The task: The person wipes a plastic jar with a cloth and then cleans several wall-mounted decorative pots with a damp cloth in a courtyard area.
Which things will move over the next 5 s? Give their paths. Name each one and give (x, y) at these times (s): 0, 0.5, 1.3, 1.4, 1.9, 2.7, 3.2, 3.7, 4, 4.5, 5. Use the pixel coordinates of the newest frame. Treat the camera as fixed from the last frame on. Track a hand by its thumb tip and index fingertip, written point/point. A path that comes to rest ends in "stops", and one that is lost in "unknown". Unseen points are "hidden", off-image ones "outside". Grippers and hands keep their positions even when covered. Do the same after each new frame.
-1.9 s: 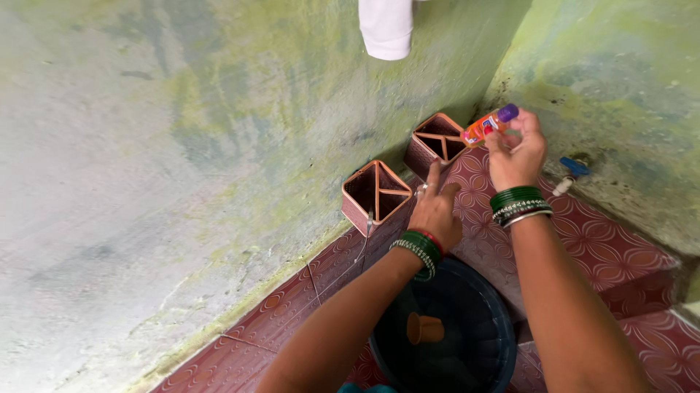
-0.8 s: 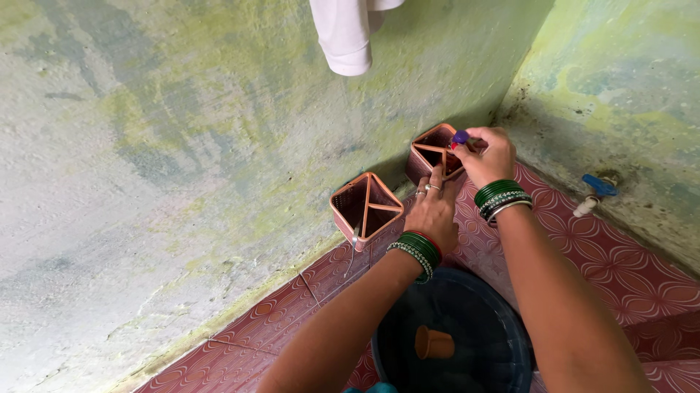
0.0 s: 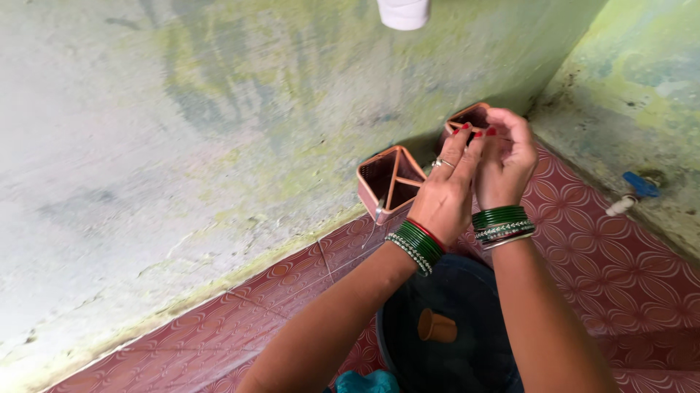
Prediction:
left hand: (466, 180)/(478, 134) (390, 207)/(399, 158) (137, 316)/(101, 280) (103, 343)/(60, 308) outside outside outside unknown
right hand: (492, 132)/(492, 114) (426, 161)/(426, 141) (146, 310)/(118, 280) (108, 339)/(73, 309) outside outside outside unknown

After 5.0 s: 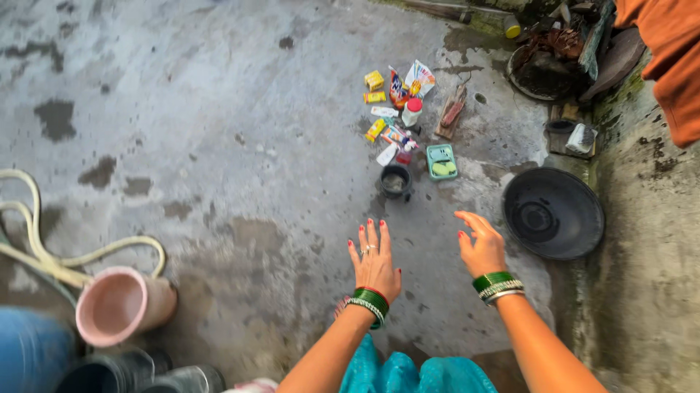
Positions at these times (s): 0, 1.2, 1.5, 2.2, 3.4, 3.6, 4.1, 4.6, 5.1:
beige cloth: (394, 182) (394, 182) (394, 182) (389, 186) (399, 177) (395, 176) (400, 173) (403, 167) (398, 150)
left hand: (398, 272)/(379, 223) (385, 174)/(381, 150) (387, 167)/(385, 166) (376, 173)/(383, 182) (394, 176)/(399, 177) (391, 165)/(400, 174) (380, 156)/(397, 171) (375, 147)/(398, 160) (372, 129)/(399, 143)
right hand: (461, 236)/(456, 214) (402, 164)/(406, 153) (396, 180)/(400, 173) (389, 186)/(389, 184) (403, 166)/(401, 168) (399, 166)/(397, 166) (397, 166)/(397, 168) (401, 158)/(395, 166) (408, 138)/(401, 145)

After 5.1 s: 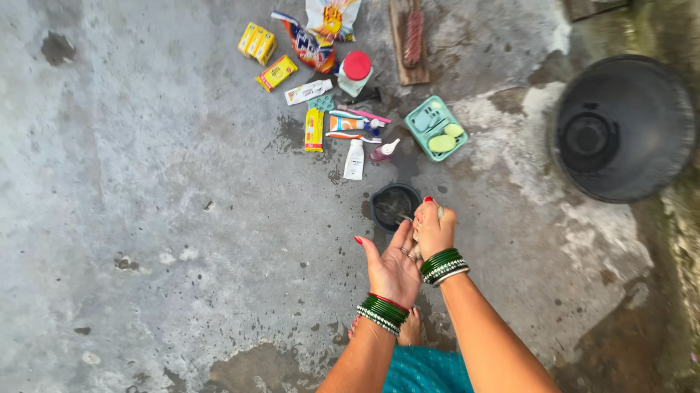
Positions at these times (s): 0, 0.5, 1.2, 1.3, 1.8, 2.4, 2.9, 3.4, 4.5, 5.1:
beige cloth: (419, 231) (522, 283) outside outside outside outside outside hidden hidden outside
left hand: (356, 236)/(413, 218) (443, 259)/(505, 237) outside outside outside outside outside outside unknown
right hand: (426, 200)/(421, 222) (560, 231)/(525, 249) outside outside outside outside outside unknown

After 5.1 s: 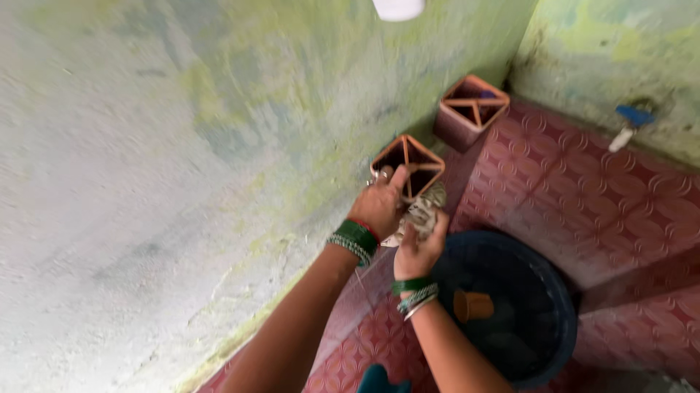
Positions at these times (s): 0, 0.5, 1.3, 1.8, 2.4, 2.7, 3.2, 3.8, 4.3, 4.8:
beige cloth: (420, 215) (414, 225) (416, 230) (460, 185) (434, 148) (429, 214) (431, 152) (433, 208) (467, 177) (428, 184)
left hand: (403, 209)/(410, 167) (399, 203)/(410, 171) (400, 205)/(410, 170) (414, 211)/(398, 164) (423, 195)/(415, 161) (426, 192)/(416, 159) (425, 194)/(416, 161) (428, 190)/(416, 158) (396, 217)/(374, 202) (379, 195)/(374, 172)
right hand: (409, 220)/(427, 202) (417, 213)/(438, 189) (420, 210)/(430, 195) (458, 181)/(464, 161) (441, 165)/(430, 156) (427, 171)/(415, 162) (434, 149)/(421, 147) (430, 178)/(425, 182) (475, 170)/(466, 162) (435, 192)/(435, 175)

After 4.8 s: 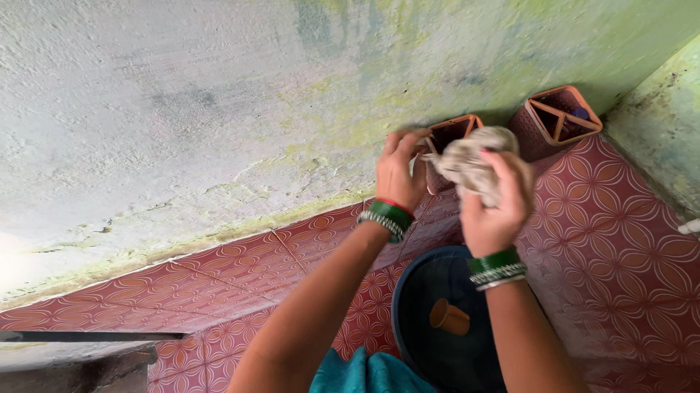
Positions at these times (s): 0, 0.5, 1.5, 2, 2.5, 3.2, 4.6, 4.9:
beige cloth: (475, 163) (416, 195) (422, 174) (427, 173) (424, 180) (486, 206) (500, 168) (514, 161)
left hand: (420, 156)/(426, 132) (401, 202)/(390, 184) (426, 196)/(416, 167) (436, 194)/(429, 173) (429, 202)/(431, 188) (481, 226)/(481, 212) (447, 177)/(457, 173) (448, 176)/(455, 174)
right hand: (477, 175)/(486, 156) (461, 182)/(459, 157) (470, 156)/(480, 127) (472, 158)/(484, 127) (471, 157)/(481, 127) (501, 216)/(495, 198) (505, 158)/(482, 151) (518, 119)/(496, 120)

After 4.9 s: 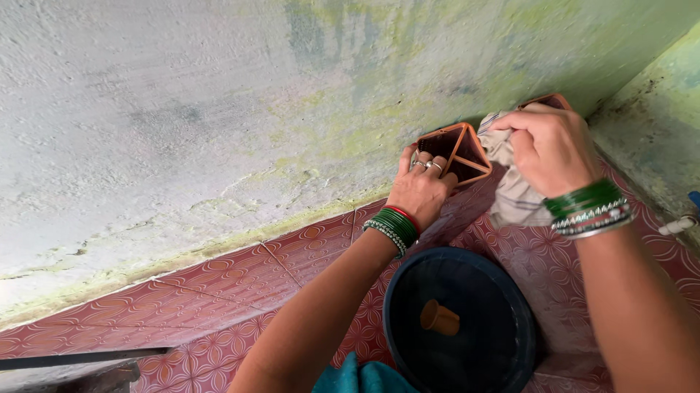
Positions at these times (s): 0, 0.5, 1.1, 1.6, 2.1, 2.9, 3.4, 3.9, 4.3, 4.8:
beige cloth: (510, 169) (492, 177) (468, 169) (466, 196) (472, 165) (480, 148) (487, 204) (591, 165) (571, 159) (579, 158)
left hand: (443, 184)/(449, 181) (447, 182)/(451, 179) (453, 191)/(442, 160) (455, 190)/(440, 158) (449, 193)/(441, 178) (448, 193)/(443, 173) (456, 191)/(447, 162) (524, 171)/(530, 163) (535, 160)/(531, 154) (535, 168)/(538, 151)
right hand: (514, 127)/(491, 129) (477, 167)/(483, 152) (469, 152)/(458, 149) (459, 164)/(452, 152) (464, 162)/(466, 137) (491, 162)/(476, 149) (515, 180)/(504, 162) (612, 153)/(648, 145) (552, 159)/(576, 151) (561, 163)/(578, 156)

